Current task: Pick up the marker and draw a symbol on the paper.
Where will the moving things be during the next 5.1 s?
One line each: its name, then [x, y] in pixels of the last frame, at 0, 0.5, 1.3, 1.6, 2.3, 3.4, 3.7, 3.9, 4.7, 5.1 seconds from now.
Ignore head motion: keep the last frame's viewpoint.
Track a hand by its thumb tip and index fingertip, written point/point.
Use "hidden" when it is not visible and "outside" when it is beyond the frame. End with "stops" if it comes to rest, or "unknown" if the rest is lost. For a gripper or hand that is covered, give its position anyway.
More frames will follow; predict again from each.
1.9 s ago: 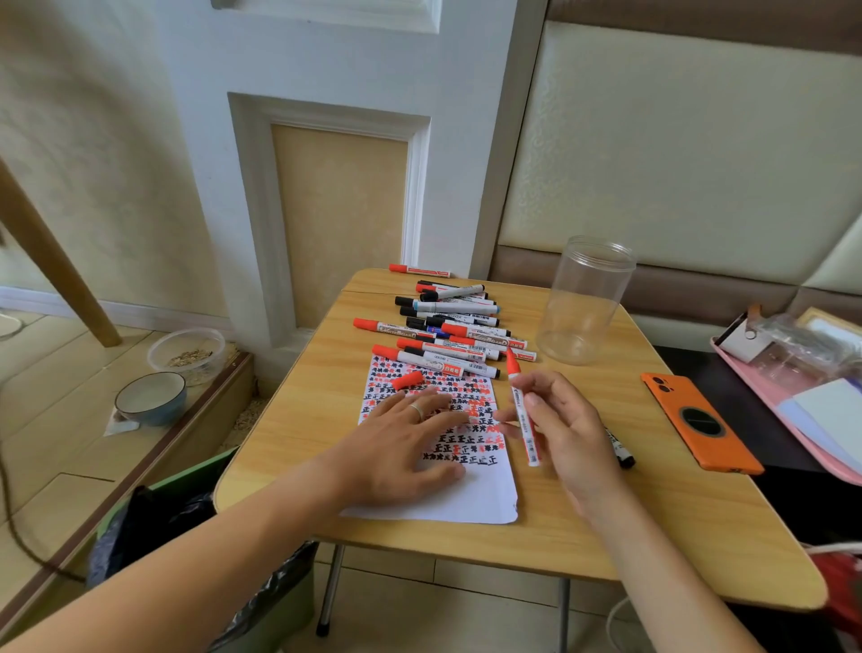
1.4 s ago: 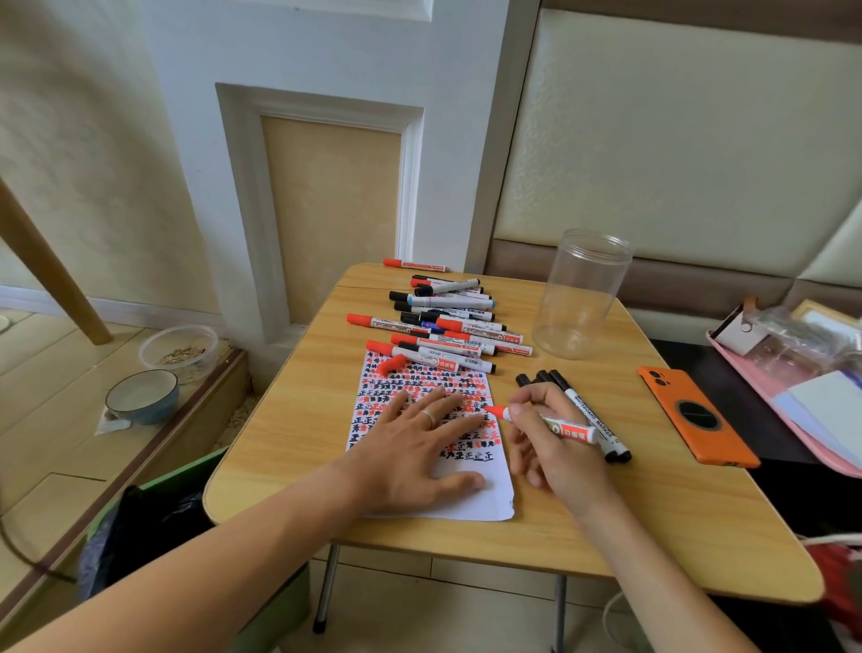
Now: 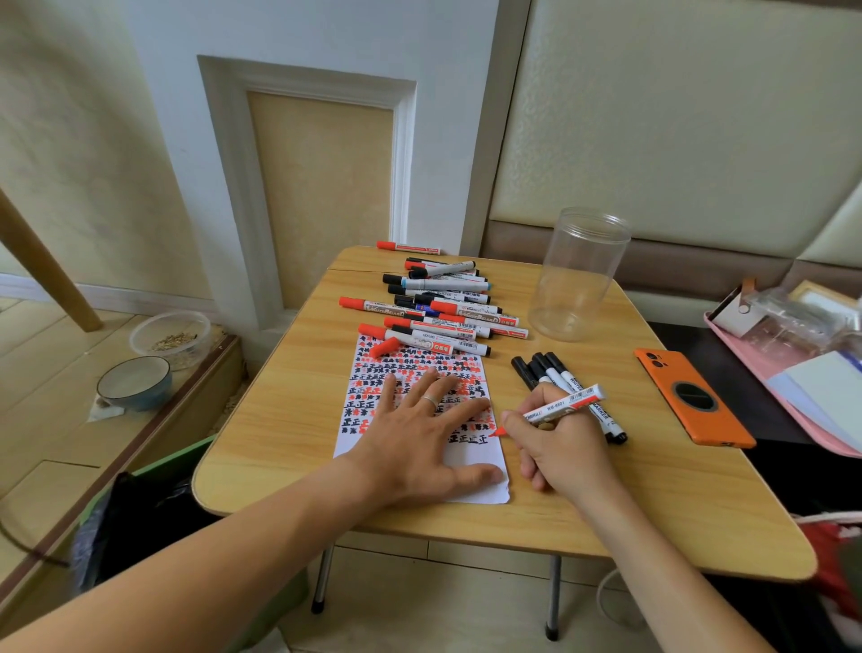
white marker with red tip and red label: [551, 411] [551, 412] [547, 414] [545, 415] [531, 385] [508, 383] [503, 384] [489, 387] [461, 398] [459, 398]
red marker cap: [384, 349] [384, 349] [384, 349] [384, 349] [384, 349] [429, 385] [432, 390] [431, 389] [404, 387] [403, 386]
left hand: [500, 468]/[485, 392] [501, 474]/[486, 394] [499, 475]/[486, 393] [500, 474]/[487, 393] [472, 400]/[455, 369] [432, 388]/[438, 381] [457, 401]/[459, 388] [458, 394]/[453, 394] [442, 406]/[447, 394] [442, 402]/[443, 394]
right hand: [505, 410]/[522, 421] [504, 415]/[520, 424] [500, 414]/[515, 423] [500, 417]/[516, 428] [489, 376]/[502, 381] [463, 379]/[472, 382] [454, 386]/[466, 386] [492, 358]/[459, 387] [453, 408]/[462, 399] [456, 397]/[462, 400]

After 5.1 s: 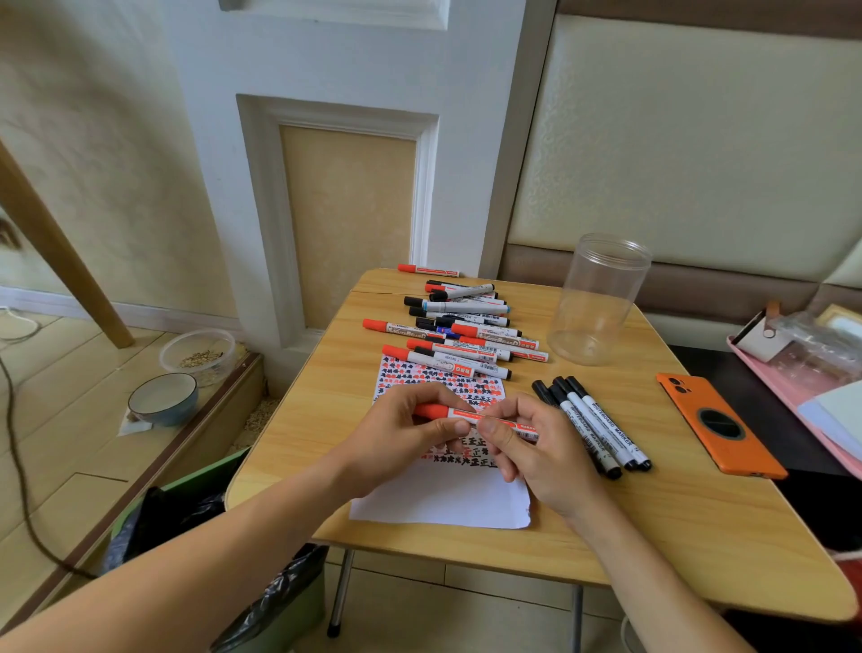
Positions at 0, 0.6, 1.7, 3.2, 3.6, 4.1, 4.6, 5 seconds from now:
white marker with red tip and red label: [485, 423] [489, 421] [558, 423] stops
red marker cap: [431, 411] [436, 411] [534, 392] stops
white marker with red tip: [430, 361] [430, 361] [430, 361] [461, 410] [462, 414] [488, 415] [509, 409] [468, 414]
red marker cap: [395, 351] [395, 351] [395, 351] [432, 402] [433, 404] [421, 402] [412, 399] [412, 385]
left hand: [466, 426]/[466, 418] [473, 423]/[473, 419] [414, 400]/[422, 379] [436, 389]/[426, 408] [440, 389]/[435, 411] [432, 400]/[431, 398] [421, 401]/[426, 386] [408, 404]/[401, 367]
right hand: [480, 421]/[485, 424] [482, 415]/[489, 428] [541, 409]/[551, 409] [439, 415]/[446, 400] [439, 409]/[444, 402] [453, 416]/[468, 402] [468, 418]/[481, 388] [463, 387]/[451, 380]

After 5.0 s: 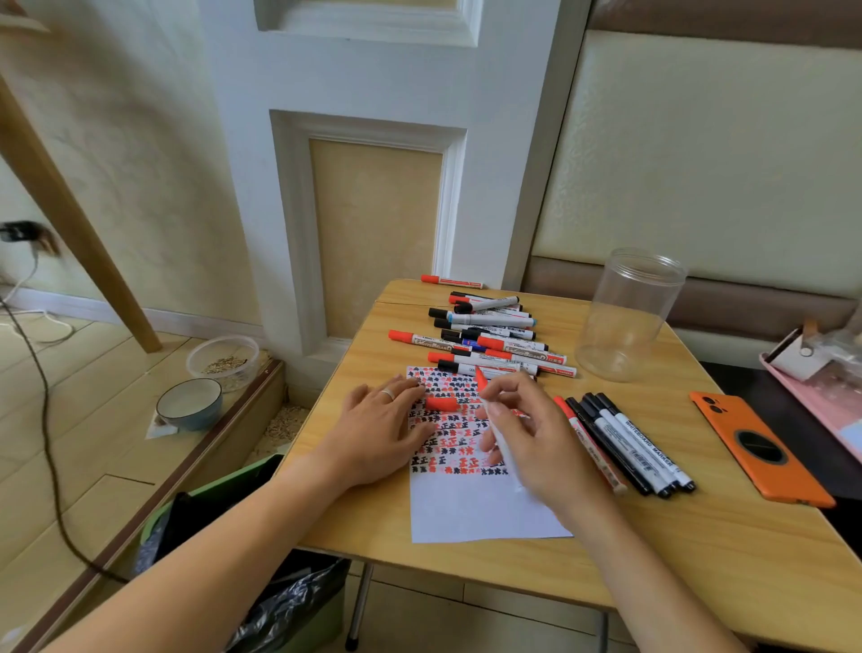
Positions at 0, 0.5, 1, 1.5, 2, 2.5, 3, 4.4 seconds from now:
white marker with red tip: [500, 431] [497, 436] [474, 446] [475, 450] [473, 451] [472, 454] [474, 450] [494, 438]
left hand: [436, 418]/[428, 380] [434, 424]/[426, 382] [432, 427]/[425, 383] [423, 436]/[422, 388] [423, 436]/[421, 387] [422, 437]/[420, 388] [423, 436]/[421, 387] [422, 408]/[429, 397]
right hand: [495, 403]/[483, 396] [453, 417]/[451, 421] [430, 447]/[452, 459] [429, 454]/[449, 465] [427, 455]/[446, 469] [427, 456]/[445, 468] [428, 454]/[445, 468] [450, 430]/[460, 444]

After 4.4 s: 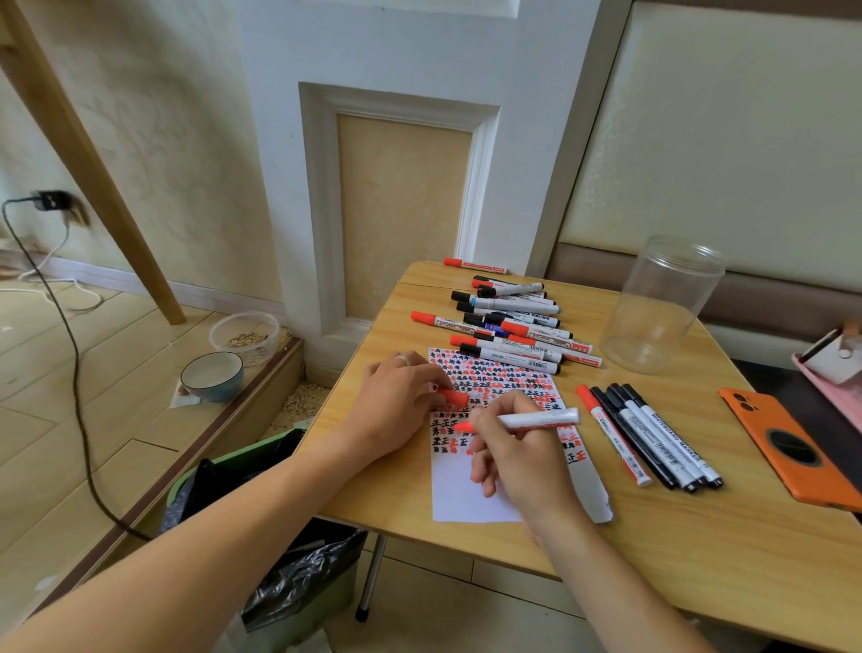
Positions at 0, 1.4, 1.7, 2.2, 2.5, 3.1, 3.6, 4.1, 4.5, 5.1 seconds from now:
white marker with red tip: [520, 421] [495, 413] [464, 412] [471, 411] [461, 413] [357, 379] [253, 487] hidden hidden hidden
red marker cap: [453, 397] [434, 408] [414, 406] [423, 406] [411, 406] [290, 475] [204, 523] hidden hidden hidden
black-and-white whiteboard marker: [509, 358] [509, 358] [509, 358] [509, 358] [509, 358] [509, 358] [509, 358] [509, 358] [509, 358] [476, 375]
black marker cap: [469, 350] [469, 350] [469, 350] [469, 350] [469, 350] [469, 350] [469, 350] [469, 350] [469, 350] [436, 371]
paper sheet with red and black symbols: [506, 431] [506, 431] [506, 431] [506, 431] [506, 431] [506, 431] [506, 431] [506, 431] [506, 431] [485, 439]
left hand: [445, 389]/[452, 379] [466, 416]/[461, 410] [459, 420]/[457, 407] [466, 418]/[474, 408] [460, 418]/[459, 410] [349, 376]/[344, 374] [254, 489]/[258, 481] [269, 391]/[280, 378] [409, 365]/[427, 332] [434, 366]/[441, 361]
right hand: [474, 411]/[484, 425] [507, 384]/[488, 404] [492, 400]/[478, 412] [481, 404]/[486, 415] [471, 408]/[474, 419] [451, 421]/[454, 385] [444, 427]/[448, 393] [439, 427]/[442, 392] [439, 424]/[444, 389] [446, 419]/[451, 392]

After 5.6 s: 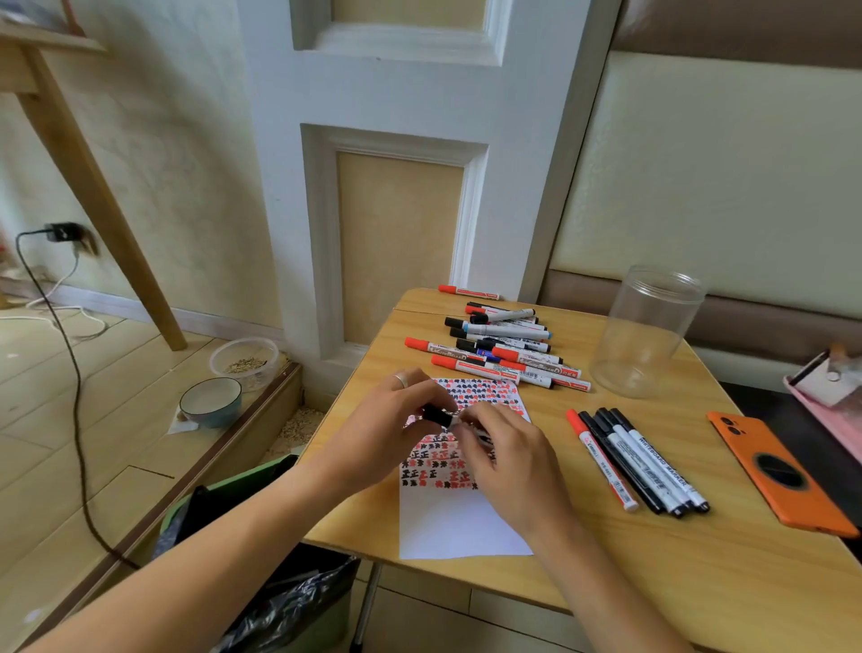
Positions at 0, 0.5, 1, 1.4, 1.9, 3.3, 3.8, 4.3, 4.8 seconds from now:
black-and-white whiteboard marker: [465, 428] [490, 438] [483, 436] [484, 435] [525, 442] [512, 436] [524, 446] [485, 450] [485, 454]
black marker cap: [435, 415] [450, 429] [445, 424] [441, 421] [435, 417] [461, 404] stops
left hand: [438, 423]/[453, 405] [451, 414]/[446, 435] [452, 415]/[448, 436] [456, 415]/[453, 437] [445, 419]/[449, 411] [434, 444]/[442, 407] [433, 448]/[443, 408] stops
right hand: [457, 426]/[462, 426] [458, 441]/[461, 427] [452, 433]/[458, 433] [450, 427]/[454, 418] [477, 432]/[495, 417] [505, 411]/[491, 400] [473, 429]/[468, 426] [429, 456]/[444, 469] [429, 460]/[444, 470]

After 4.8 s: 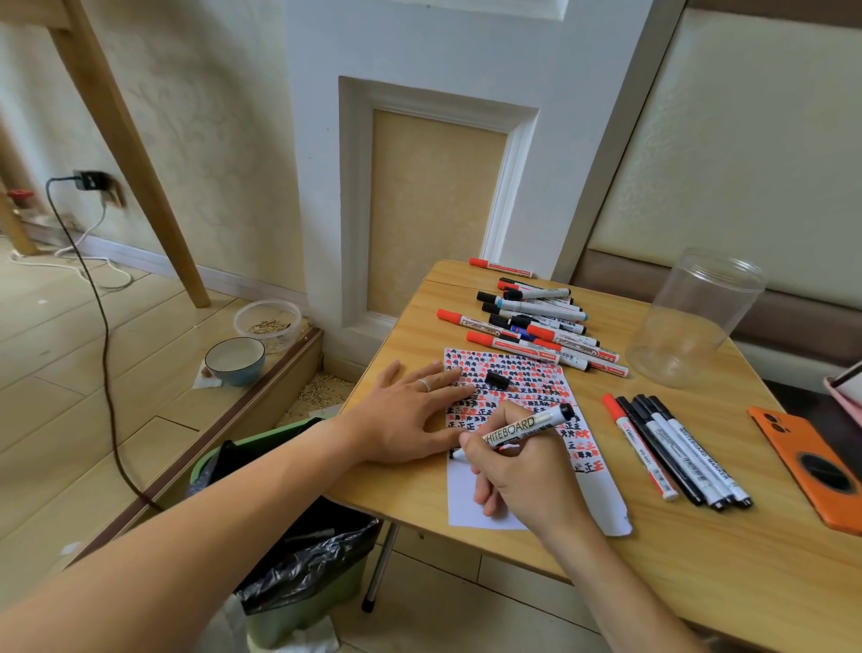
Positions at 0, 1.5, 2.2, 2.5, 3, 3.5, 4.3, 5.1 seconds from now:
black-and-white whiteboard marker: [513, 432] [516, 434] [514, 434] [516, 433] [570, 404] [598, 418] [615, 423] [563, 404]
black marker cap: [497, 380] [497, 380] [497, 380] [497, 380] [497, 380] [499, 384] [530, 407] [507, 395]
left hand: [466, 427]/[475, 382] [466, 427]/[474, 382] [466, 426]/[474, 382] [466, 427]/[474, 382] [473, 421]/[474, 382] [497, 389]/[506, 360] [524, 413]/[533, 403] [522, 401]/[522, 400]
right hand: [467, 433]/[482, 445] [467, 433]/[482, 449] [467, 436]/[480, 451] [468, 433]/[482, 447] [517, 402]/[531, 415] [547, 412]/[553, 426] [566, 409]/[572, 416] [602, 395]/[593, 404]

